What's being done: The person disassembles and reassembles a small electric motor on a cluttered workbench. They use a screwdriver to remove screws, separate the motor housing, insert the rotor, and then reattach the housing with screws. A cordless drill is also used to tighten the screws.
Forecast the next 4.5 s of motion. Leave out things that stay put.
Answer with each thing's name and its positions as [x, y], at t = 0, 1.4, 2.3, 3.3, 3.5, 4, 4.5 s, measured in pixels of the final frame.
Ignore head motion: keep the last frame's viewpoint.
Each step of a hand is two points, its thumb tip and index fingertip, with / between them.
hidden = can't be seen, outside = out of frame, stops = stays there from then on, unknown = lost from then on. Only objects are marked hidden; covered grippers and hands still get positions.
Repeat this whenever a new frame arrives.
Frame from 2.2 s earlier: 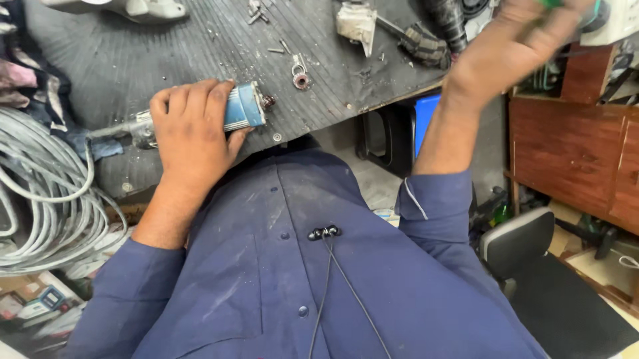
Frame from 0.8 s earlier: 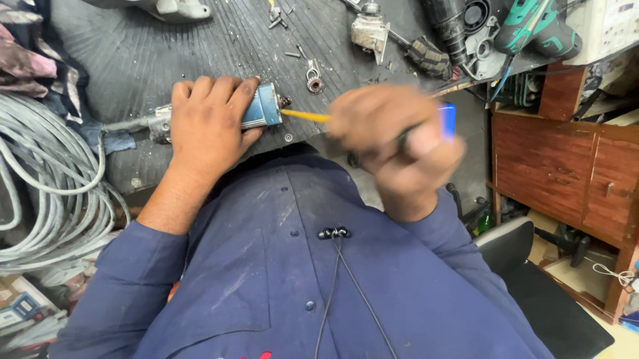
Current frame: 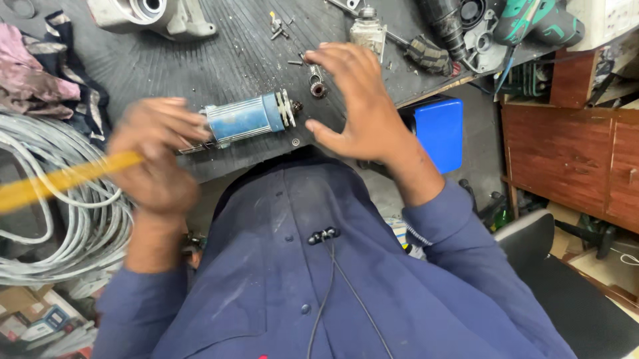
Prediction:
motor rotor with fan and end plate: [288, 108] [404, 99] [375, 119] [429, 178] [412, 181] [370, 188] [314, 178]
yellow screwdriver with green handle: [100, 167] [170, 79] stops
small round bearing: [318, 89] [332, 91] [331, 110] [370, 208] [360, 213] [315, 217] [260, 182]
left hand: [167, 137]/[192, 136] [319, 104]/[318, 85] [331, 125]/[325, 99] [360, 209]/[367, 197] [348, 209]/[362, 197] [304, 211]/[303, 199] [255, 192]/[258, 173]
right hand: [304, 130]/[304, 59] [413, 126]/[422, 89] [395, 141]/[403, 104] [463, 191]/[448, 136] [453, 189]/[438, 132] [415, 191]/[394, 141] [362, 195]/[355, 150]

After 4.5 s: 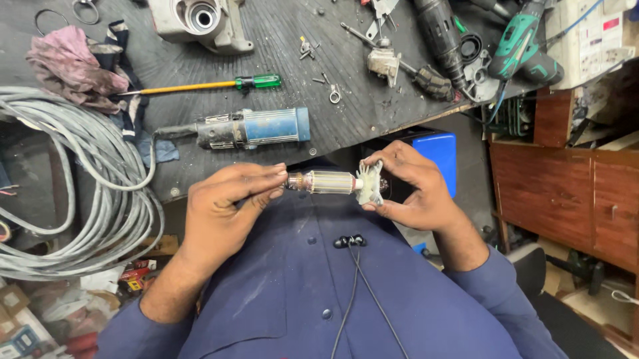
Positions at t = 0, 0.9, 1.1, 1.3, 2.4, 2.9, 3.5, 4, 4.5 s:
blue motor housing: [256, 129] [261, 127] [313, 184] [305, 202] [81, 194] [142, 157] [152, 169] [294, 240] [294, 182]
motor rotor with fan and end plate: [332, 182] [379, 164] [415, 169] [427, 160] [426, 145] [403, 153] [407, 150] [412, 152] [433, 172]
small round bearing: [283, 182] [340, 143] [381, 148] [403, 138] [419, 112] [390, 131] [394, 127] [391, 137] [407, 166]
left hand: [276, 192]/[281, 174] [288, 156]/[293, 97] [299, 191]/[320, 153] [297, 211]/[294, 180] [174, 185]/[186, 169] [185, 159]/[182, 143] [206, 178]/[204, 162] [294, 252]/[307, 200] [300, 194]/[304, 159]
right hand: [373, 204]/[370, 159] [393, 195]/[407, 160] [428, 192]/[443, 155] [446, 185]/[444, 149] [447, 163]/[423, 125] [425, 169]/[402, 134] [430, 164]/[401, 126] [436, 168]/[416, 129] [455, 195]/[439, 142]

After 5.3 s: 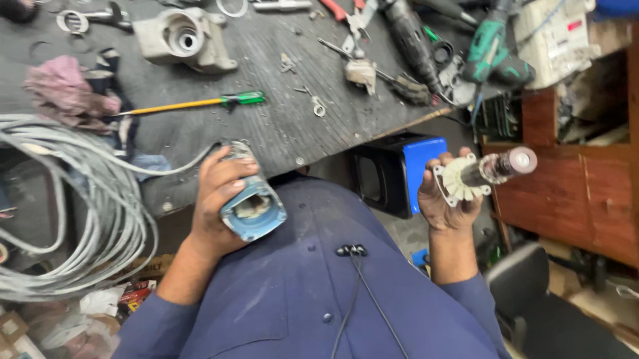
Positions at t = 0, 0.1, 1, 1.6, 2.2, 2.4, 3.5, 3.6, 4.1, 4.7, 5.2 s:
blue motor housing: [250, 202] [262, 200] [284, 186] [301, 202] [321, 166] [323, 165] [307, 155] [304, 152] [289, 155] [286, 168] [273, 132]
motor rotor with fan and end plate: [479, 173] [469, 174] [329, 203] [348, 217] [361, 189] [365, 177] [367, 160] [356, 162] [298, 172] [302, 168] [289, 119]
small round bearing: [521, 161] [511, 161] [281, 195] [311, 202] hidden hidden [314, 154] [310, 156] hidden hidden hidden
left hand: [276, 209]/[243, 190] [280, 203]/[253, 183] [293, 195]/[281, 164] [294, 212]/[305, 179] [311, 184]/[326, 144] [315, 181]/[329, 141] [321, 165]/[298, 127] [318, 166]/[295, 127] [304, 173]/[292, 127] [298, 185]/[290, 138] [289, 178]/[247, 122]
right hand: [476, 192]/[465, 149] [471, 192]/[458, 148] [373, 234]/[367, 200] [383, 252]/[390, 218] [378, 226]/[378, 195] [386, 214]/[385, 183] [408, 185]/[416, 144] [395, 187]/[397, 148] [320, 191]/[294, 158] [298, 219]/[312, 109] [290, 159]/[259, 92]

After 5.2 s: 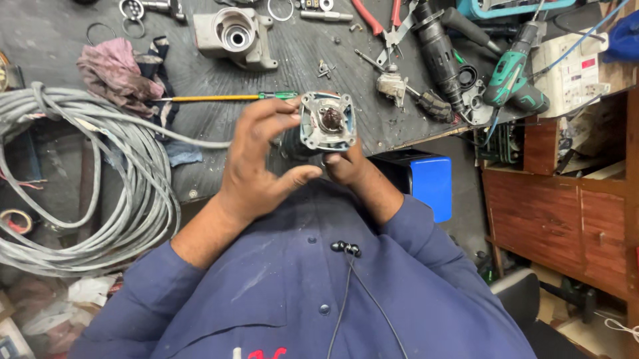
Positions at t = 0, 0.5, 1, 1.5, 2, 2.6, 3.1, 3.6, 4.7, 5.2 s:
blue motor housing: [312, 132] [317, 160] [300, 157] [295, 152] [298, 143] [285, 159] [287, 162] [285, 161] [302, 149] [295, 144]
motor rotor with fan and end plate: [329, 121] [327, 150] [302, 153] [295, 145] [299, 137] [289, 154] [289, 158] [286, 159] [324, 141] [328, 136]
left hand: [323, 176]/[294, 118] [321, 183]/[290, 112] [302, 195]/[287, 163] [294, 174]/[285, 176] [282, 151]/[280, 127] [274, 158]/[270, 151] [266, 164]/[262, 155] [122, 32]/[99, 8] [301, 171]/[299, 127] [300, 170]/[302, 123]
right hand: [328, 157]/[299, 93] [341, 196]/[327, 118] [334, 182]/[308, 117] [329, 163]/[298, 117] [320, 161]/[305, 97] [303, 184]/[288, 116] [298, 188]/[286, 119] [306, 186]/[294, 122] [391, 127]/[415, 79] [388, 125]/[382, 71]

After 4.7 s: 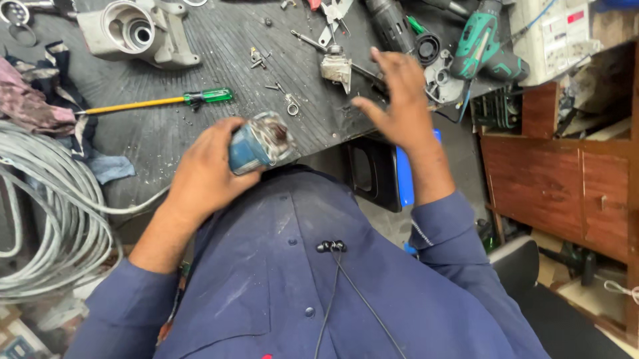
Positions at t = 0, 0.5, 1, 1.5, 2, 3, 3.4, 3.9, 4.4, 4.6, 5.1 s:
blue motor housing: [250, 148] [244, 141] [239, 143] [238, 142] [257, 139] [274, 163] [263, 161] [250, 157] [247, 150] [239, 154] [237, 160]
motor rotor with fan and end plate: [274, 137] [281, 129] [281, 129] [279, 128] [291, 128] [297, 164] [281, 164] [261, 159] hidden hidden hidden
small silver gear head: [336, 69] [336, 69] [343, 84] [340, 91] [328, 96] [353, 79] [353, 79] [343, 107] [256, 158] [253, 150] [233, 156]
left hand: [252, 171]/[242, 125] [255, 168]/[248, 118] [264, 158]/[252, 117] [262, 157]/[253, 117] [277, 157]/[266, 115] [292, 174]/[267, 131] [279, 176]/[266, 126] [266, 175]/[245, 125] [276, 167]/[261, 112] [274, 167]/[254, 110] [201, 187]/[141, 103]
right hand: [349, 113]/[367, 57] [348, 110]/[330, 51] [338, 120]/[342, 54] [353, 100]/[341, 77] [344, 110]/[336, 79] [318, 185]/[319, 100] [345, 117]/[369, 52] [342, 130]/[358, 84] [288, 180]/[252, 122] [275, 171]/[258, 116] [211, 187]/[221, 105]

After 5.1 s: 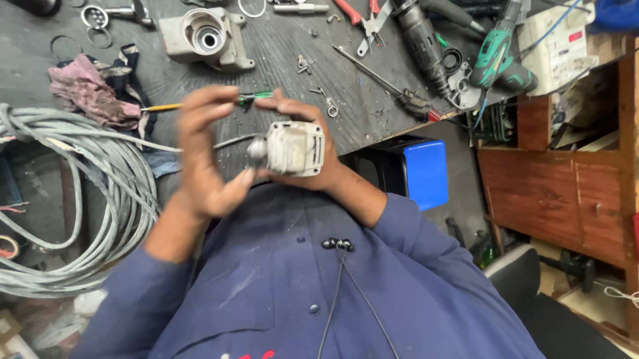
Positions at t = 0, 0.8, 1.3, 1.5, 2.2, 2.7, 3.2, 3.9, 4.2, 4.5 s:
blue motor housing: [290, 155] [296, 168] [320, 156] [315, 164] [318, 164] [314, 166] [307, 155] [322, 156] [317, 159] [306, 151]
small silver gear head: [290, 150] [307, 163] [332, 181] [330, 191] [331, 189] [319, 195] [324, 180] [334, 186] [324, 185] [309, 172]
screwdriver with black taped red handle: [401, 96] [401, 96] [401, 96] [401, 96] [401, 96] [401, 96] [401, 96] [408, 109] [476, 52] [349, 73]
long thin screw: [321, 92] [321, 92] [321, 92] [320, 96] [333, 113] [349, 134] hidden hidden hidden hidden
left hand: [275, 172]/[240, 91] [323, 189]/[317, 129] [288, 75]/[287, 64] [308, 98]/[307, 93] [337, 128]/[347, 106] [321, 159]/[335, 144] [291, 114]/[302, 89] [400, 124]/[445, 110] [433, 80]/[498, 39] [364, 166]/[406, 60]
right hand: [261, 181]/[282, 103] [291, 183]/[300, 131] [352, 208]/[334, 145] [349, 213]/[326, 153] [355, 202]/[317, 154] [342, 209]/[319, 156] [351, 197]/[314, 147] [348, 201]/[334, 156] [335, 201]/[324, 153] [322, 193]/[314, 139]

